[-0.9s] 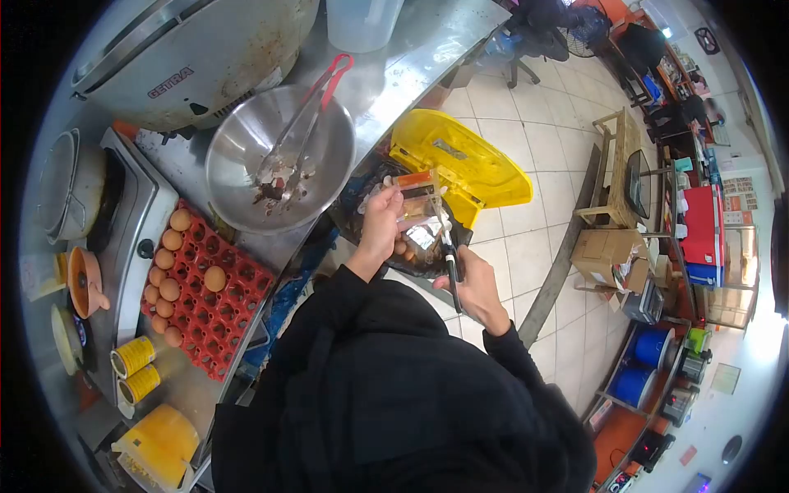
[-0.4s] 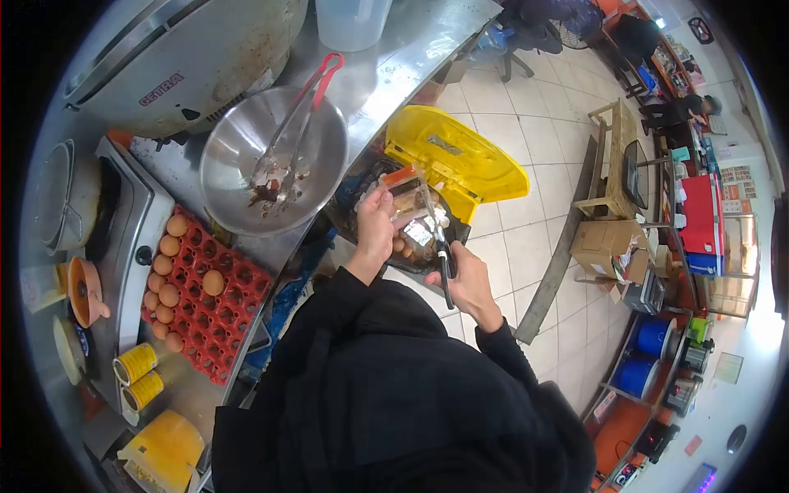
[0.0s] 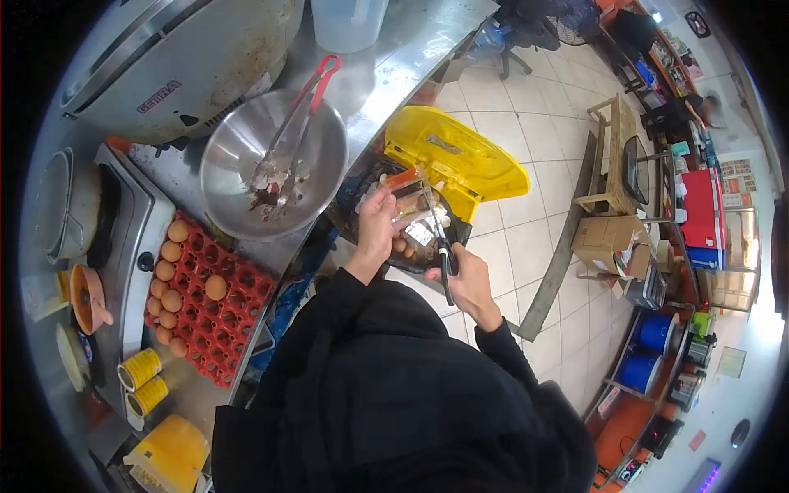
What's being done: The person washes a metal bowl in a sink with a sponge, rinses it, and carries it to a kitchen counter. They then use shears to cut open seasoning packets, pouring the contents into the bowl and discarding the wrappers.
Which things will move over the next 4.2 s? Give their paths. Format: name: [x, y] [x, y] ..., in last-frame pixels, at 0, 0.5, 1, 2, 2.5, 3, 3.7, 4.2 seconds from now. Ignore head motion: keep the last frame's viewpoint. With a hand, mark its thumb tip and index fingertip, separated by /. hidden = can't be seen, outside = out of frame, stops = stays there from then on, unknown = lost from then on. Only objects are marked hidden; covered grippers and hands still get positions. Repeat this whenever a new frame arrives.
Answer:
clear and orange seasoning packet: [406, 198] [398, 201] [393, 207] [398, 217] [404, 221] [371, 183] [237, 182] [242, 173]
black-handled kitchen shears: [440, 238] [431, 236] [424, 234] [424, 232] [431, 233] [394, 114] [312, 86] [312, 86]
left hand: [393, 190]/[405, 181] [391, 195]/[395, 193] [386, 201]/[390, 200] [390, 210]/[393, 213] [391, 208]/[393, 211] [343, 175]/[351, 174] [232, 185]/[232, 180] [233, 178]/[232, 173]
right hand: [420, 272]/[455, 262] [412, 263]/[447, 258] [406, 256]/[440, 255] [408, 251]/[438, 247] [422, 239]/[439, 244] [400, 129]/[419, 128] [241, 175]/[238, 171] [244, 172]/[239, 164]

